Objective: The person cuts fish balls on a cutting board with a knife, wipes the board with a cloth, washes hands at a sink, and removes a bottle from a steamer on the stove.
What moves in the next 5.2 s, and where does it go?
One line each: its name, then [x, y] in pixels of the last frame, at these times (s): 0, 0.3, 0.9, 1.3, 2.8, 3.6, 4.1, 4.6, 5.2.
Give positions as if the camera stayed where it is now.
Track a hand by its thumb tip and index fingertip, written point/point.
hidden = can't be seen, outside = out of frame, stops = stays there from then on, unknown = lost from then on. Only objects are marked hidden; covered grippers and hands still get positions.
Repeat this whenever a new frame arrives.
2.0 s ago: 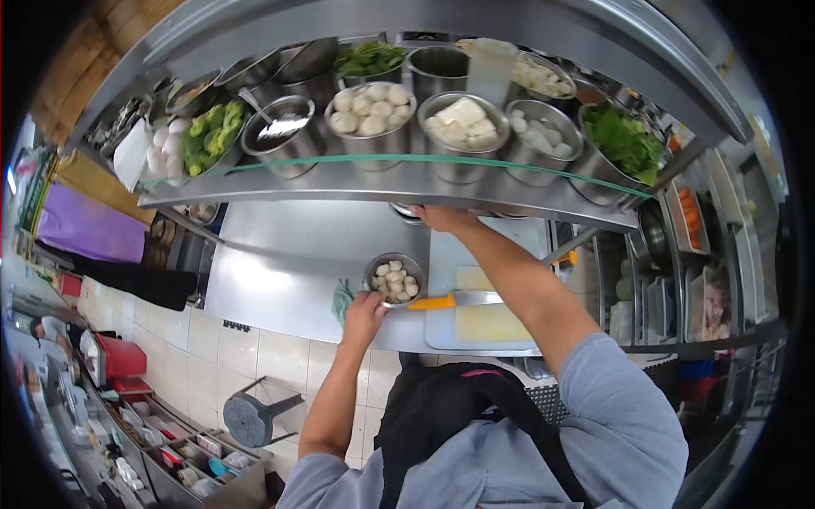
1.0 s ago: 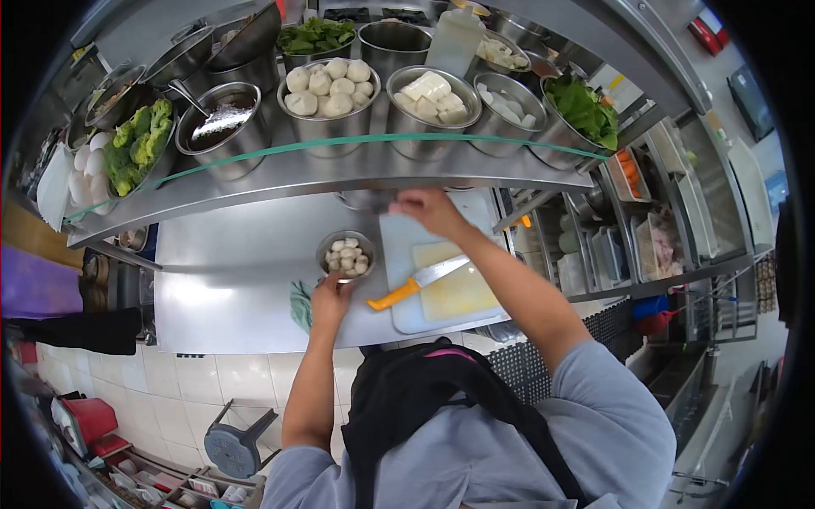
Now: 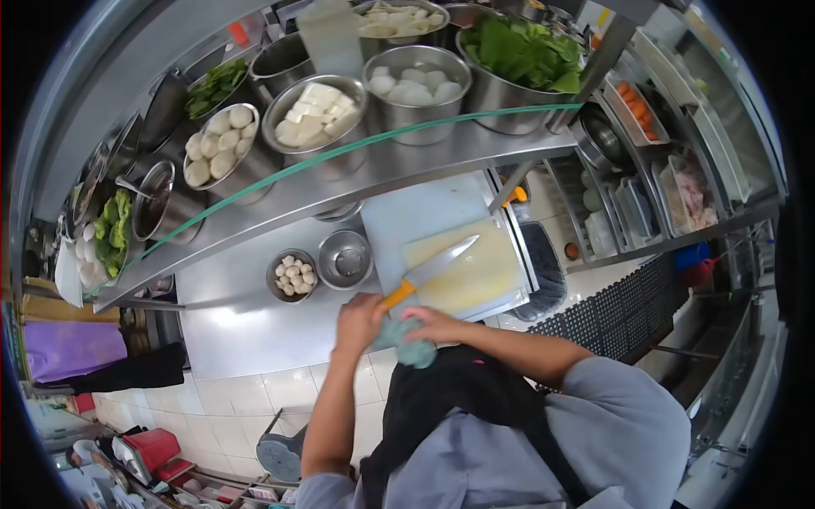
small steel bowl: [293, 275] [293, 275] [293, 275] [293, 275] [293, 275] [302, 313] [479, 235] stops
knife with orange handle: [424, 271] [434, 267] [381, 331] [361, 337] [315, 356] [284, 355] [371, 328] [411, 326] [412, 322]
green cloth: [407, 341] [490, 301] [489, 233] [473, 244] [427, 216] stops
handful of white fish balls: hidden hidden hidden hidden hidden hidden hidden [477, 255] [419, 275]
left hand: [383, 309]/[379, 296] [433, 311]/[422, 294] [407, 374]/[393, 364] [383, 380]/[367, 375] [318, 396]/[309, 392] [298, 387]/[293, 384] [379, 370]/[374, 365] [422, 355]/[419, 349] [429, 349]/[418, 348]
right hand: [409, 337]/[399, 323] [510, 289]/[490, 287] [495, 231]/[498, 222] [480, 256]/[485, 237] [313, 290]/[300, 265] [320, 336]/[299, 338] [480, 269]/[468, 253] [470, 273]/[474, 250] [412, 287]/[416, 269]

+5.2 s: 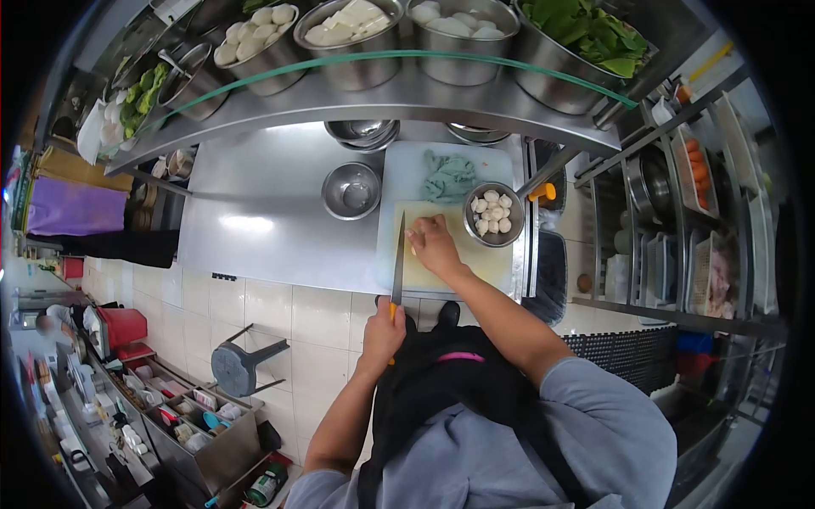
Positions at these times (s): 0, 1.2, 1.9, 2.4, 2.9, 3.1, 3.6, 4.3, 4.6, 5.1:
knife with orange handle: [397, 277] [404, 275] [419, 276] [418, 277] [418, 276] [414, 271] [421, 278] [416, 269] stops
handful of white fish balls: hidden hidden hidden hidden hidden hidden hidden hidden [477, 212] [463, 225]
right hand: [406, 239]/[417, 224] [426, 254]/[430, 234] [450, 255]/[448, 240] [445, 253]/[442, 239] [459, 272]/[459, 252] [443, 253]/[441, 239] [443, 251]/[442, 241] [476, 214]/[480, 191] [474, 219]/[474, 200] [462, 235]/[455, 219]

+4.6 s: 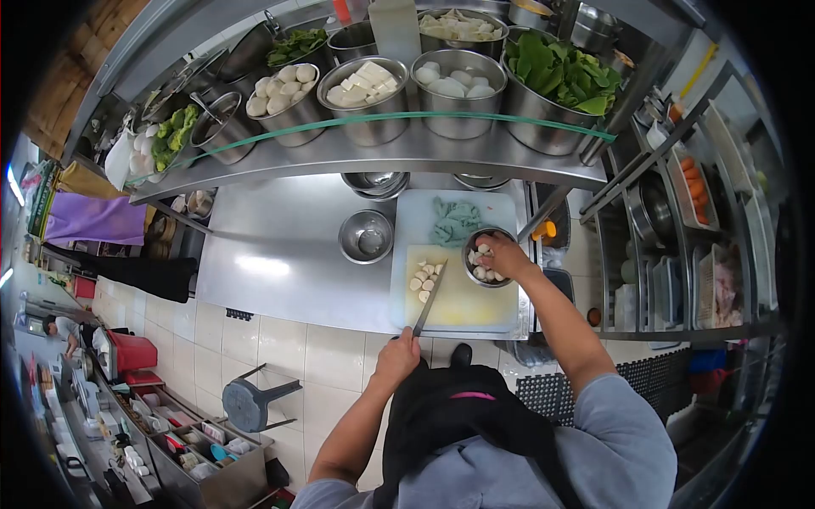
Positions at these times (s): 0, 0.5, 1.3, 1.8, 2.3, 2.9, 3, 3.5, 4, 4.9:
knife with orange handle: [428, 305] [427, 305] [433, 311] [437, 317] [441, 320] [447, 324] [445, 322] [431, 321] [431, 325] [362, 318]
handful of white fish balls: [483, 253] [470, 266] [451, 282] [460, 287] [459, 288] [473, 300] [474, 301] [457, 280] [453, 285] hidden
left hand: [416, 339]/[408, 339] [418, 338]/[410, 337] [424, 344]/[416, 342] [421, 354]/[412, 352] [428, 348]/[420, 347] [426, 358]/[418, 356] [423, 355]/[416, 353] [410, 357]/[402, 356] [411, 359]/[403, 359] [359, 352]/[354, 354]
right hand: [480, 260]/[480, 242] [469, 275]/[462, 261] [455, 292]/[452, 279] [466, 295]/[465, 283] [465, 295]/[464, 285] [474, 310]/[477, 297] [476, 310]/[477, 297] [460, 295]/[463, 288] [460, 300]/[460, 290] [425, 277]/[424, 270]

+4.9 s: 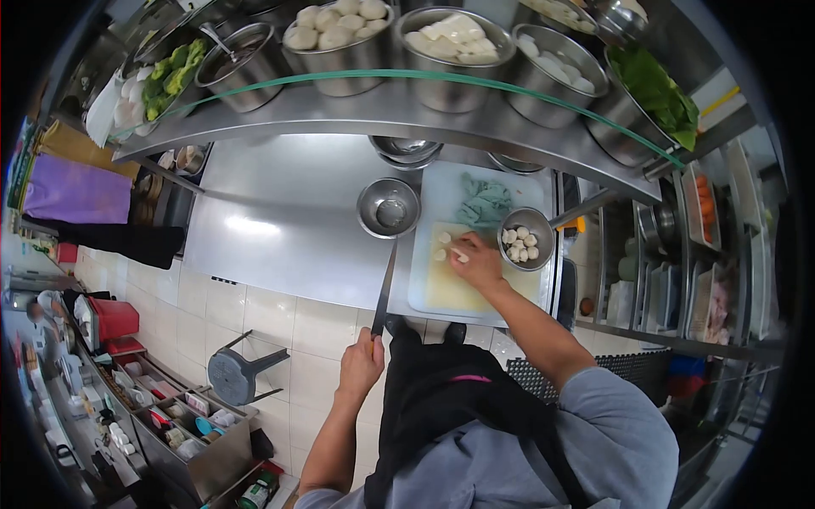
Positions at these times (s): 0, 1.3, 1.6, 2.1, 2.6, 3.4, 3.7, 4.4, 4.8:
knife with orange handle: [383, 300] [367, 289] [362, 292] [359, 291] [364, 292] [412, 293] [419, 292] [437, 296] [441, 294]
handful of white fish balls: [450, 248] [386, 209] stops
handful of white fish balls: hidden hidden hidden hidden hidden [518, 241] [457, 255] [472, 261] [468, 260]
left hand: [379, 339]/[372, 340] [364, 322]/[358, 323] [362, 325]/[356, 328] [360, 324]/[355, 327] [364, 325]/[360, 327] [406, 329]/[398, 328] [413, 329]/[405, 328] [424, 331]/[414, 331] [426, 328]/[419, 326]
right hand: [451, 259]/[451, 251] [447, 263]/[450, 260] [440, 251]/[443, 249] [423, 226]/[429, 224] [494, 235]/[515, 223] [499, 251]/[508, 236] [451, 259]/[453, 240] [469, 265]/[470, 255] [471, 267]/[468, 258]

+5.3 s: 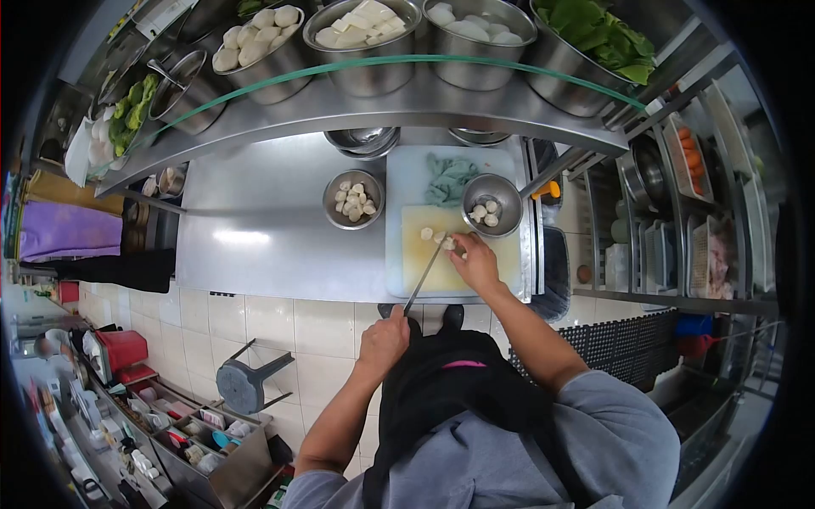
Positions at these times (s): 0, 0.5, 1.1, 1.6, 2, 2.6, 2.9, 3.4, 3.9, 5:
knife with orange handle: [420, 282] [419, 278] [413, 283] [417, 277] [414, 280] [419, 278] [420, 274] [425, 284] [423, 284] [352, 289]
handful of white fish balls: [443, 239] [438, 236] [434, 234] [433, 231] [431, 231] [431, 231] [431, 231] [431, 231] [431, 231] [408, 223]
left hand: [404, 319]/[396, 317] [402, 321]/[394, 322] [395, 324]/[387, 325] [402, 309]/[394, 309] [401, 317]/[392, 316] [405, 321]/[397, 319] [406, 310]/[398, 309] [407, 319]/[399, 319] [405, 323]/[397, 323] [355, 327]/[351, 329]
right hand: [451, 254]/[455, 238] [446, 251]/[448, 238] [446, 250]/[445, 239] [446, 250]/[448, 240] [455, 255]/[459, 243] [446, 246]/[445, 238] [452, 252]/[454, 235] [469, 269]/[472, 256] [452, 250]/[451, 243] [400, 219]/[398, 214]

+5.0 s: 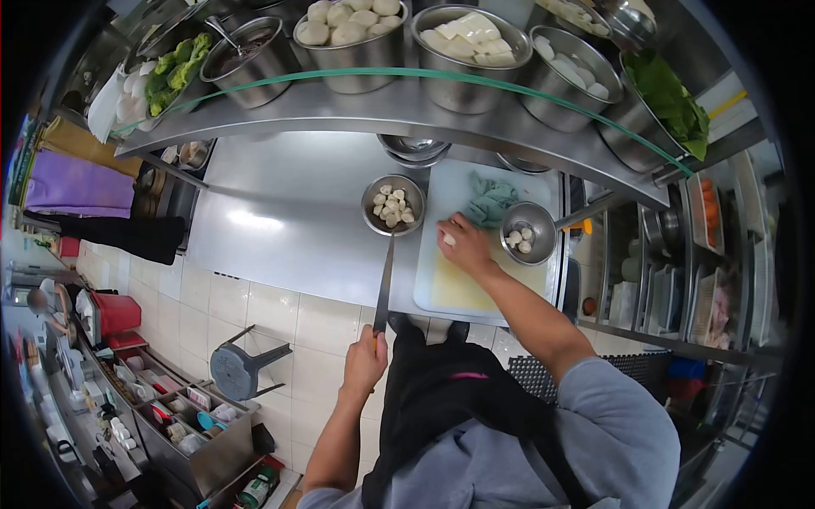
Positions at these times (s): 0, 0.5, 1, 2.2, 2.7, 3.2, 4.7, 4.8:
knife with orange handle: [383, 296] [357, 293] [398, 284] [423, 291] [436, 295] [440, 287] [451, 302] [449, 300]
handful of white fish balls: [520, 239] [520, 243] [520, 247] [459, 252] [463, 255] [467, 258] [481, 262] [482, 263]
left hand: [382, 335]/[376, 336] [362, 329]/[358, 333] [396, 318]/[390, 320] [418, 327]/[408, 325] [422, 334]/[412, 335] [426, 324]/[416, 323] [432, 334]/[423, 333] [429, 337]/[421, 335]
right hand: [442, 234]/[440, 228] [483, 220]/[499, 211] [501, 258]/[515, 238] [454, 258]/[459, 242] [463, 265]/[464, 252] [472, 268]/[472, 254] [487, 281]/[490, 268] [488, 280]/[489, 268]

